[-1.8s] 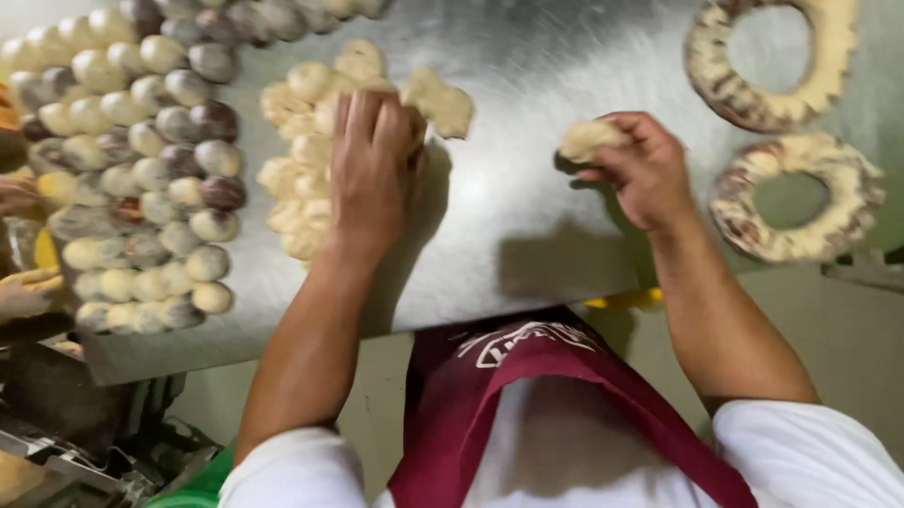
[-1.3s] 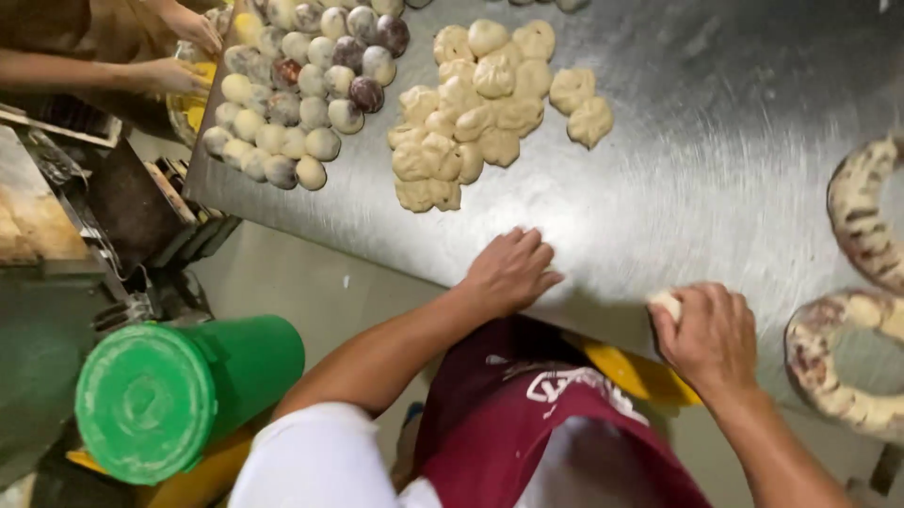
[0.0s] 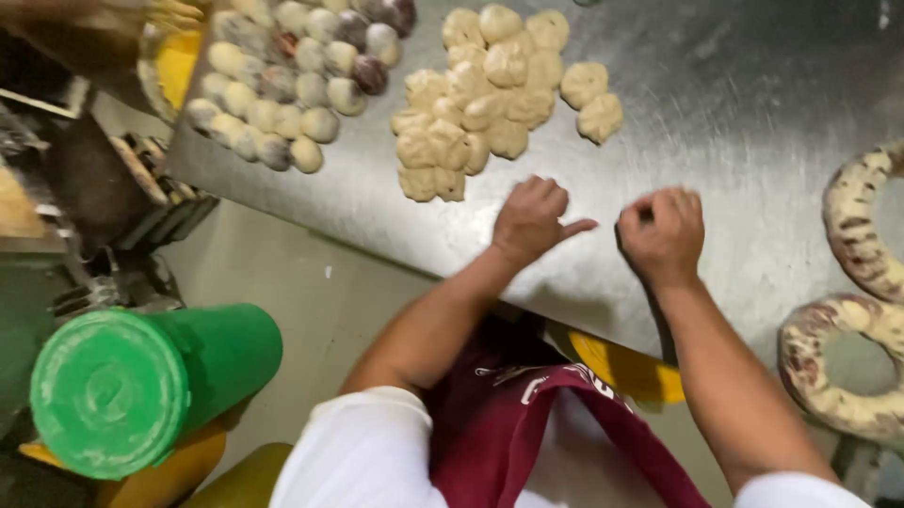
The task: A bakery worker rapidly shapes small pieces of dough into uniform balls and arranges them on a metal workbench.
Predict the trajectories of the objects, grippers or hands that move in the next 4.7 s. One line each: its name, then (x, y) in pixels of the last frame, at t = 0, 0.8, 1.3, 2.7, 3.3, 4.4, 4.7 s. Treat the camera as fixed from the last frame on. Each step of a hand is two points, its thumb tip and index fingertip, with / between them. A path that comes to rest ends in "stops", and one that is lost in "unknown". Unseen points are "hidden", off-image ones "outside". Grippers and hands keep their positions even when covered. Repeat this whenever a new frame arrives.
pale dough ball: hidden (393, 193) (175, 125) stops
grey mottled dough ball: (644, 216) (571, 206) hidden (208, 139) stops
pale dough ball: (600, 117) (600, 117) hidden (613, 274) (671, 259) (659, 263) (661, 244)
left hand: (595, 226)/(555, 213) (392, 205)/(392, 180) (181, 150)/(167, 91) (553, 280)/(534, 252) (553, 253)/(534, 228) (553, 262)/(528, 243) (528, 272)/(552, 252)
right hand: (648, 210)/(648, 214) (562, 228)/(560, 188) (163, 132)/(170, 129) (593, 276)/(617, 268) (653, 253)/(666, 258) (654, 234)/(659, 230) (651, 257)/(645, 230)

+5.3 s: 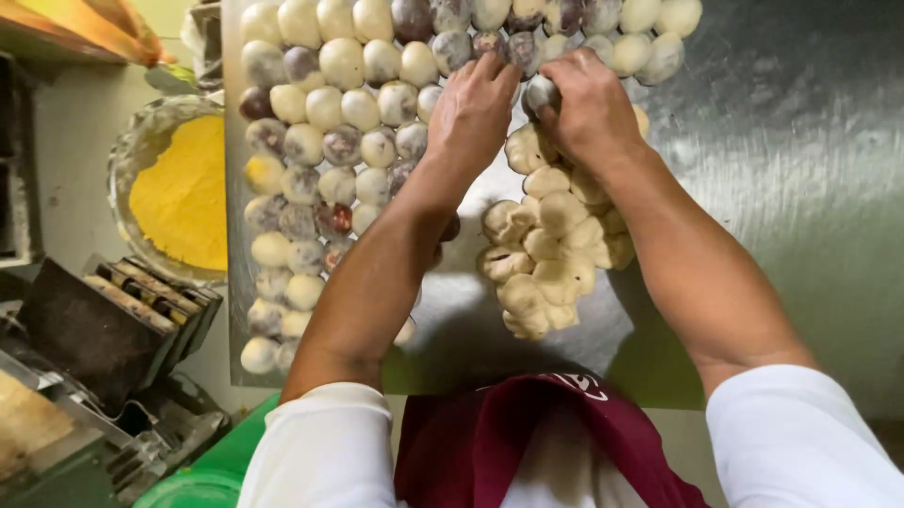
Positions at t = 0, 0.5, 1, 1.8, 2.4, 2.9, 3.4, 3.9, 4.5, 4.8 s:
pale dough ball: hidden hidden (637, 379) hidden hidden hidden hidden (567, 82) (561, 100) (561, 100)
pale dough ball: hidden (566, 143) (774, 291) (788, 290) (765, 303) (749, 244) (748, 199) (719, 98) (605, 87) (609, 104)
pale dough ball: hidden hidden hidden hidden hidden hidden hidden hidden (626, 318) (624, 349)
pale speckled dough ball: hidden hidden hidden hidden hidden hidden hidden hidden (627, 159) (639, 180)
left hand: (499, 90)/(515, 69) (541, 163)/(524, 139) (654, 377)/(633, 366) (661, 360)/(632, 338) (717, 368)/(670, 344) (713, 325)/(682, 308) (634, 195)/(648, 178) (628, 116)/(614, 115) (636, 303)/(633, 300) (625, 334)/(630, 312)
right hand: (551, 107)/(541, 68) (557, 161)/(564, 127) (779, 306)/(794, 270) (777, 291)/(789, 294) (757, 307)/(775, 305) (747, 266)/(749, 266) (755, 226)/(753, 182) (713, 109)/(731, 68) (621, 110)/(623, 70) (639, 188)/(642, 172)

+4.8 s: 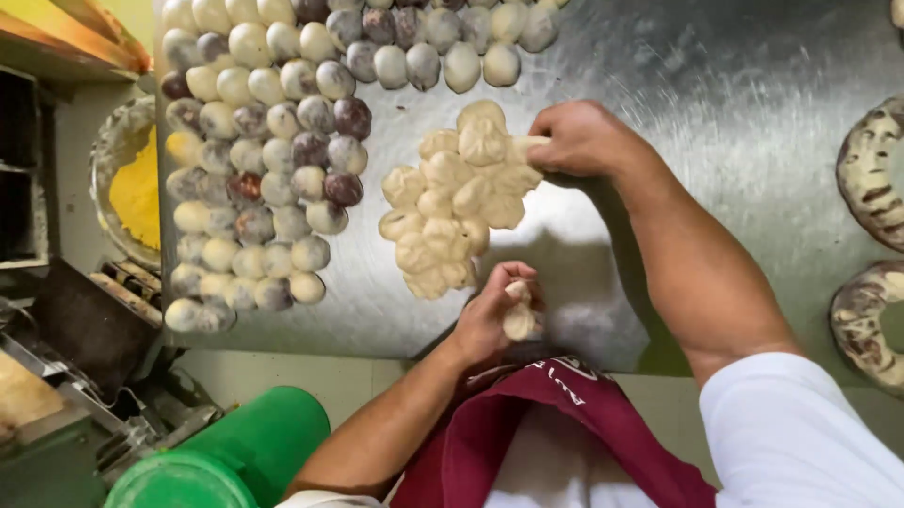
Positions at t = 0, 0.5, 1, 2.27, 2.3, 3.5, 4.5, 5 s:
pale dough ball: (520, 313) (567, 316) hidden hidden hidden (388, 106) (382, 113) (382, 113)
pale speckled dough ball: (530, 150) (689, 271) (671, 271) (665, 188) (655, 195) (533, 72) (537, 78) (539, 81)
left hand: (518, 297)/(529, 278) (594, 323)/(574, 298) (571, 317)/(548, 306) (613, 285)/(580, 271) (628, 291)/(594, 276) (389, 106)/(387, 98) (545, 146)/(538, 120) (590, 336)/(561, 324)
right hand: (530, 157)/(539, 144) (732, 266)/(748, 234) (654, 264)/(672, 254) (652, 186)/(664, 191) (642, 191)/(653, 195) (531, 85)/(531, 51) (697, 243)/(716, 194) (662, 280)/(678, 281)

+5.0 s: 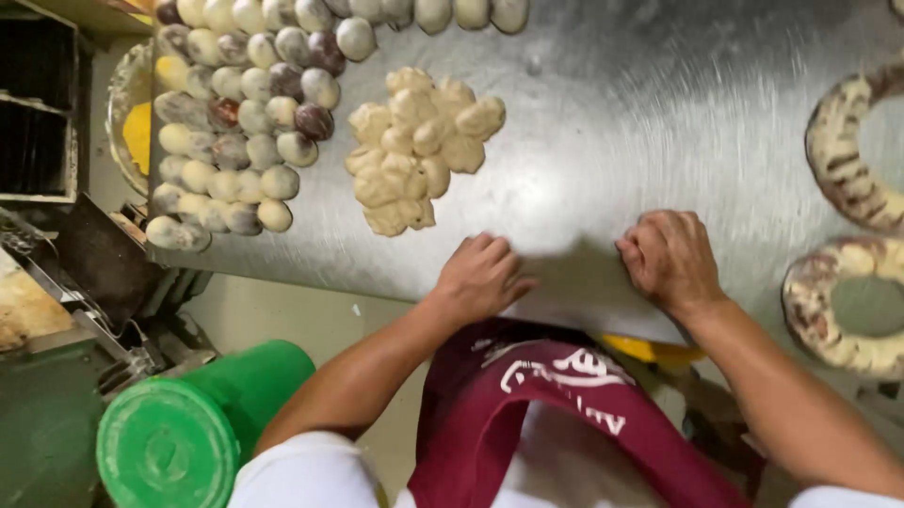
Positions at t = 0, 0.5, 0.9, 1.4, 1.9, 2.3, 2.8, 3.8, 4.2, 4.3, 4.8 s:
greyish dough ball: hidden hidden hidden hidden hidden (504, 224) (470, 186) (391, 44) stops
greyish dough ball: hidden hidden hidden hidden (632, 197) (632, 175) (611, 132) (421, 50) stops
pale dough ball: hidden hidden hidden hidden hidden hidden hidden hidden (363, 108) (369, 117) (314, 167)
greyish dough ball: hidden hidden hidden hidden hidden hidden hidden (396, 73) (379, 82) (356, 75) (630, 214)
left hand: (537, 280)/(512, 267) (518, 241)/(495, 236) (540, 232)/(513, 224) (563, 244)/(532, 235) (538, 250)/(515, 238) (534, 220)/(511, 219) (455, 178)/(465, 168) (369, 77)/(357, 57) (380, 124)/(357, 112) (387, 132)/(363, 111) (357, 163)/(333, 138)
right hand: (618, 233)/(636, 238) (599, 199)/(623, 199) (614, 174)/(633, 173) (609, 163)/(625, 173) (619, 182)/(629, 178) (613, 157)/(617, 154) (598, 139)/(597, 106) (416, 61)/(416, 54) (380, 84)/(392, 67) (366, 65)/(365, 59) (609, 201)/(614, 198)

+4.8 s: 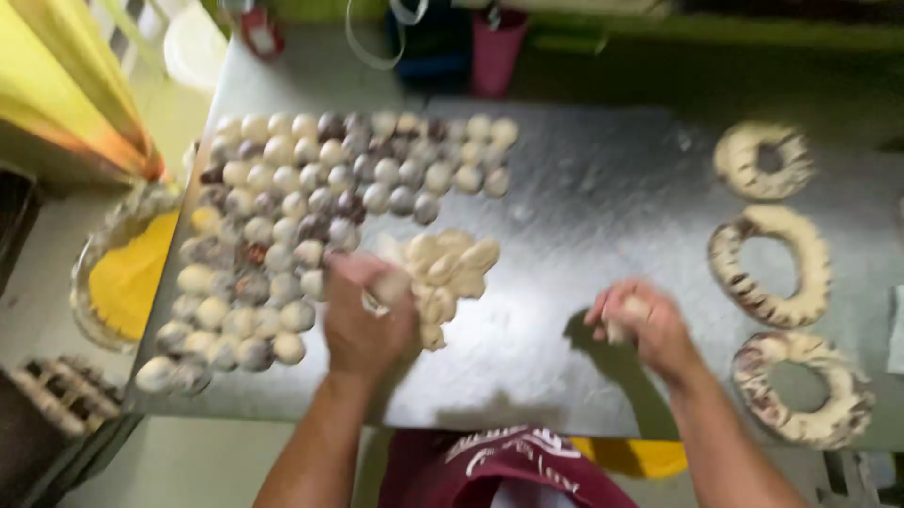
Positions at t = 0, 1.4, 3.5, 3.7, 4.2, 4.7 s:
pale dough ball: (384, 292) hidden (451, 206) stops
greyish dough ball: (626, 316) (604, 299) (475, 208) stops
pale dough ball: (482, 255) (482, 255) (482, 255) (482, 257) (511, 275) (664, 342)
left hand: (411, 288)/(399, 269) (575, 338)/(543, 335) (423, 191)/(414, 197) (431, 228)/(437, 196) (460, 255)/(445, 236) (529, 191)/(505, 224)
right hand: (606, 308)/(607, 306) (586, 297)/(600, 299) (478, 222)/(470, 194) (481, 267)/(482, 239) (504, 285)/(512, 273) (647, 352)/(669, 329)

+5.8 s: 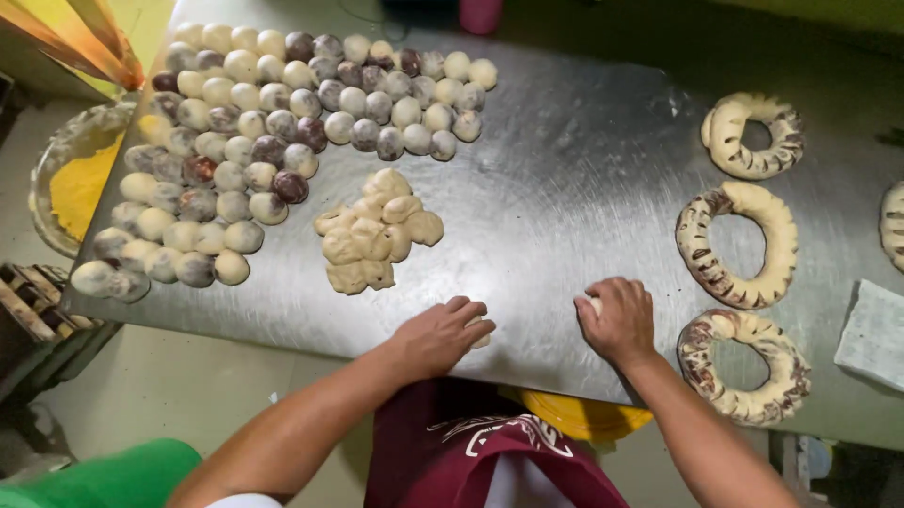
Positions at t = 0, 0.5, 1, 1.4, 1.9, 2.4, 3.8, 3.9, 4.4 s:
pale dough ball: (479, 333) hidden hidden hidden hidden hidden (338, 157) (336, 156) (329, 155)
pale dough ball: (589, 306) (582, 302) (589, 314) (583, 304) (606, 318) (600, 287) (479, 155) (463, 146) (455, 145)
left hand: (468, 341)/(488, 325) (538, 341)/(527, 320) (537, 331)/(518, 316) (545, 318)/(520, 309) (498, 340)/(476, 331) (507, 320)/(478, 302) (331, 160)/(345, 136) (326, 168)/(350, 144) (395, 189)/(411, 165)
right hand: (575, 301)/(591, 291) (563, 289)/(576, 294) (570, 305)/(584, 309) (564, 296)/(574, 299) (594, 310)/(606, 308) (590, 273)/(596, 281) (482, 165)/(486, 142) (472, 157)/(468, 131) (418, 218)/(426, 192)

